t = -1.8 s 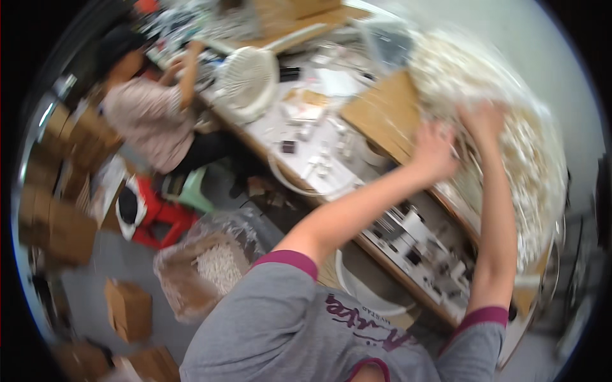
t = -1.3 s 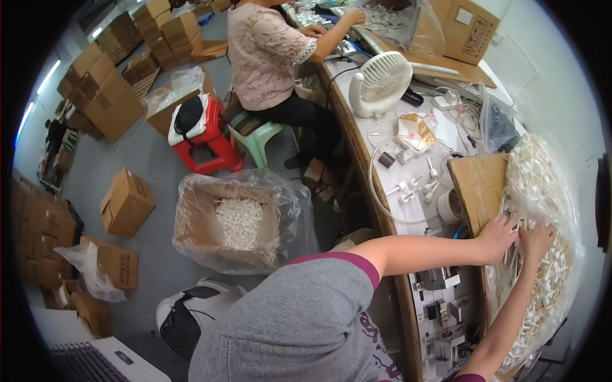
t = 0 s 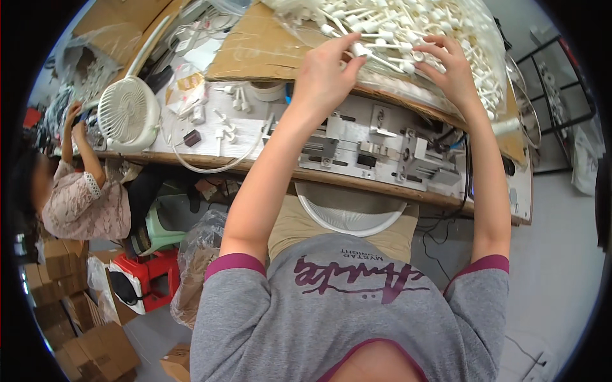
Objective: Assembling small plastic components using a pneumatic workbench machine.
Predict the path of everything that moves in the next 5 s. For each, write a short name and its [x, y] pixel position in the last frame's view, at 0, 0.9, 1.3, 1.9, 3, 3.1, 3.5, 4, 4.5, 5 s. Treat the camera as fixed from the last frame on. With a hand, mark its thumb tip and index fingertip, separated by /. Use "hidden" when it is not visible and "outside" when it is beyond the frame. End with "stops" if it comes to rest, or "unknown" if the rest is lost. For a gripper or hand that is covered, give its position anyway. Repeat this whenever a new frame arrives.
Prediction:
white plastic stem with cap: [371, 55] [366, 148] hidden hidden hidden hidden hidden hidden hidden hidden
white plastic stem with cap: [402, 48] [435, 130] [403, 157] [380, 146] [384, 160] [384, 160] hidden hidden hidden hidden
white plastic stem with cap: hidden [381, 60] [381, 60] hidden [367, 125] [359, 143] [358, 173] [364, 148] [366, 145] hidden
white plastic stem with cap: hidden hidden hidden hidden hidden hidden hidden hidden [406, 59] [395, 117]
left hand: [363, 61]/[359, 38] [359, 180]/[365, 168] [366, 178]/[371, 164] [368, 63]/[367, 51] [361, 149]/[375, 126] [350, 167]/[364, 146] [350, 196]/[362, 181] [354, 184]/[364, 170] [356, 180]/[362, 166] [408, 144]/[404, 116]
right hand: [419, 62]/[418, 48] [421, 148]/[427, 132] [386, 182]/[393, 166] [371, 183]/[370, 172] [394, 181]/[398, 177] [457, 173]/[455, 173] [484, 154]/[482, 152] [441, 89]/[450, 78] [420, 75]/[423, 69] [405, 124]/[415, 114]

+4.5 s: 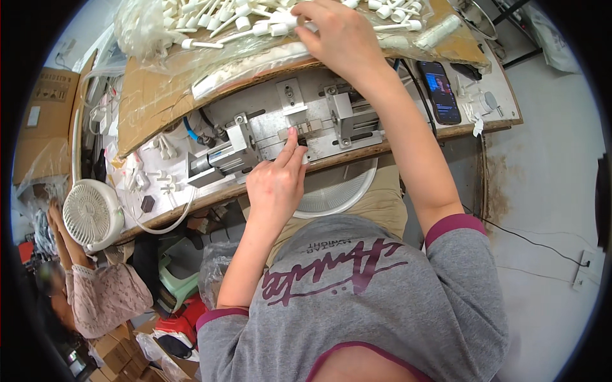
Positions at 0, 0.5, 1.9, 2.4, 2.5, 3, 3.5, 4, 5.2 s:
white plastic stem with cap: [283, 18] [295, 90] [294, 170] hidden hidden hidden hidden hidden hidden
white plastic stem with cap: hidden [289, 74] [301, 143] [291, 129] [299, 143] hidden hidden hidden hidden
white plastic stem with cap: hidden hidden hidden [253, 57] [270, 82] [298, 129] [296, 142] [296, 142] hidden
white plastic stem with cap: hidden hidden hidden hidden hidden hidden [281, 56] [290, 151] hidden
white plastic stem with cap: hidden hidden hidden hidden hidden hidden [347, 37] [376, 85] [302, 128]
left hand: [301, 167]/[300, 151] [321, 112]/[295, 87] [253, 49]/[242, 31] [271, 59]/[252, 40] [279, 102]/[274, 72] [303, 168]/[302, 150] [308, 161]/[288, 125] [299, 175]/[294, 158] [288, 23]/[271, 15]
right hand: [306, 26]/[306, 17] [301, 96]/[310, 76] [320, 171]/[316, 162] [303, 159]/[301, 152] [303, 147]/[304, 133] [313, 20]/[309, 16] [306, 42]/[302, 41] [355, 78]/[342, 67] [317, 167]/[311, 155]

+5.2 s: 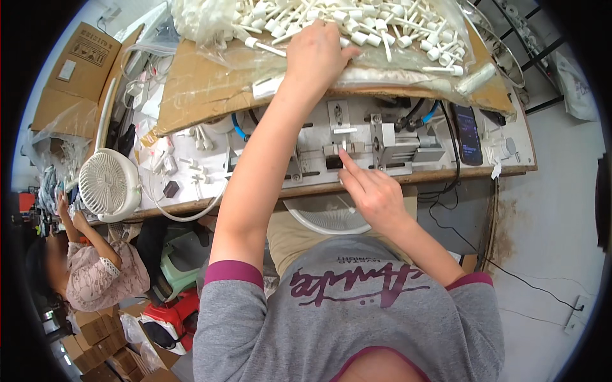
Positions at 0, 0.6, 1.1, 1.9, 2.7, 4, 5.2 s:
white plastic stem with cap: [344, 147] [336, 143] [331, 153] hidden hidden hidden hidden
white plastic stem with cap: hidden [329, 95] [337, 176] [340, 163] hidden hidden hidden
white plastic stem with cap: hidden hidden hidden [385, 50] [335, 165] hidden hidden
white plastic stem with cap: hidden hidden hidden hidden [394, 120] [337, 162] [335, 189]
white plastic stem with cap: hidden hidden hidden hidden [396, 135] [401, 140] [345, 159]
left hand: [348, 46]/[333, 34] [336, 121]/[335, 95] [336, 195]/[336, 179] [350, 170]/[346, 145] [339, 188]/[340, 172] [338, 190]/[340, 174] [317, 47]/[296, 30]
right hand: [352, 186]/[349, 174] [347, 185]/[345, 176] [376, 44]/[384, 33] [378, 62]/[384, 46] [403, 141]/[390, 127] [418, 148]/[407, 134] [346, 194]/[348, 181]

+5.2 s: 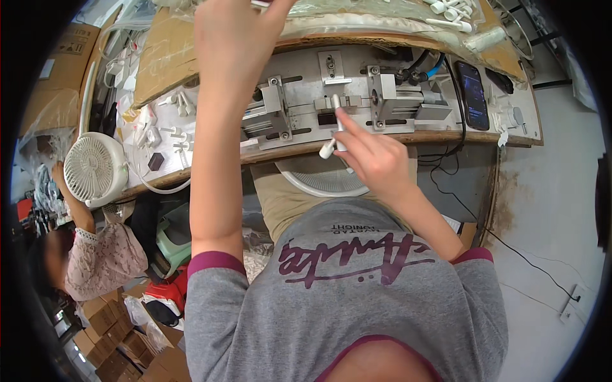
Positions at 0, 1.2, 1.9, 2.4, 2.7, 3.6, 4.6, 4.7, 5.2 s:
white plastic stem with cap: [260, 4] [321, 70] [330, 102] [334, 121] [334, 121] hidden hidden hidden hidden
white plastic stem with cap: hidden hidden outside [372, 55] [338, 121] [327, 153] hidden hidden hidden
white plastic stem with cap: hidden outside outside outside outside [330, 103] [336, 129] [336, 129] hidden
white plastic stem with cap: hidden hidden hidden hidden hidden hidden [358, 20] [338, 41] [299, 90]
white plastic stem with cap: hidden hidden hidden hidden hidden hidden [352, 88] [375, 70] [367, 101]
left hand: outside [326, 104]/[329, 74] [332, 141]/[335, 125] [331, 99]/[322, 72] [283, 1]/outside [326, 134]/[329, 109] [355, 81]/[332, 44] [360, 70]/[340, 32] [319, 121]/[312, 88]
right hand: [340, 153]/[343, 139] [495, 101]/[494, 93] outside [361, 86]/[363, 63] [344, 152]/[342, 136] outside [362, 50]/[349, 32] [350, 80]/[339, 64] [360, 124]/[360, 108]

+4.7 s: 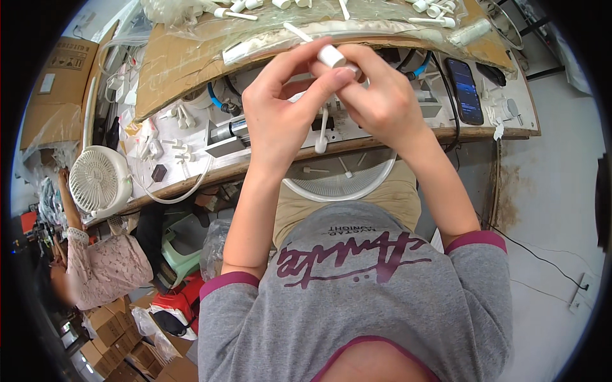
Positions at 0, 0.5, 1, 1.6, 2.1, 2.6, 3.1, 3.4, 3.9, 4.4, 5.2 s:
white plastic stem with cap: [320, 48] [287, 98] [323, 109] [321, 129] hidden hidden hidden hidden hidden hidden hidden
white plastic stem with cap: [348, 73] [347, 102] [363, 100] [330, 120] [323, 105] [325, 147] hidden hidden hidden hidden hidden
white plastic stem with cap: hidden hidden hidden hidden hidden [298, 38] [303, 124] [317, 131] [322, 107] [320, 106] [305, 165]
left hand: [342, 74]/[321, 39] [308, 127]/[299, 95] [325, 147]/[326, 128] [315, 29]/[305, 13] [339, 2]/outside [301, 55]/[290, 64] [322, 155]/[312, 127] [319, 155]/[320, 136] [324, 146]/[327, 129] [324, 147]/[326, 130] [291, 93]/[277, 60]
right hand: [336, 84]/[323, 70] [349, 126]/[348, 111] [364, 127]/[368, 106] [345, 150]/[341, 134] [333, 142]/[331, 133] [480, 111]/[495, 113] [479, 110]/[490, 111] [474, 67]/[484, 64] [499, 113]/[496, 107] [387, 9]/outside [281, 17]/[280, 21]

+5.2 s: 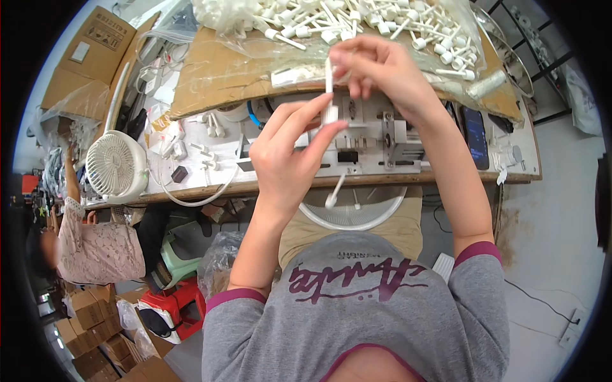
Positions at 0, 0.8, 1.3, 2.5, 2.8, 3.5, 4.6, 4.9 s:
white plastic stem with cap: [330, 95] [350, 152] [347, 137] hidden hidden hidden hidden hidden
white plastic stem with cap: hidden [341, 39] [413, 2] [350, 139] [349, 143] hidden hidden hidden
white plastic stem with cap: hidden hidden hidden [409, 161] [380, 172] [347, 138] hidden hidden
white plastic stem with cap: hidden hidden hidden [401, 120] [381, 133] [410, 128] [346, 138] [352, 161]
left hand: [331, 126]/[326, 94] [352, 182]/[351, 168] [350, 178]/[349, 164] [351, 176]/[351, 163] [366, 189]/[365, 161] [350, 177]/[352, 163] [324, 46]/[314, 34] [334, 126]/[328, 101]
right hand: [335, 55]/[329, 57] [341, 47]/[332, 35] [382, 7]/[379, 5] [401, 144]/[396, 121] [384, 157]/[378, 134] [402, 147]/[407, 112] [351, 175]/[352, 170] [347, 135]/[360, 115]

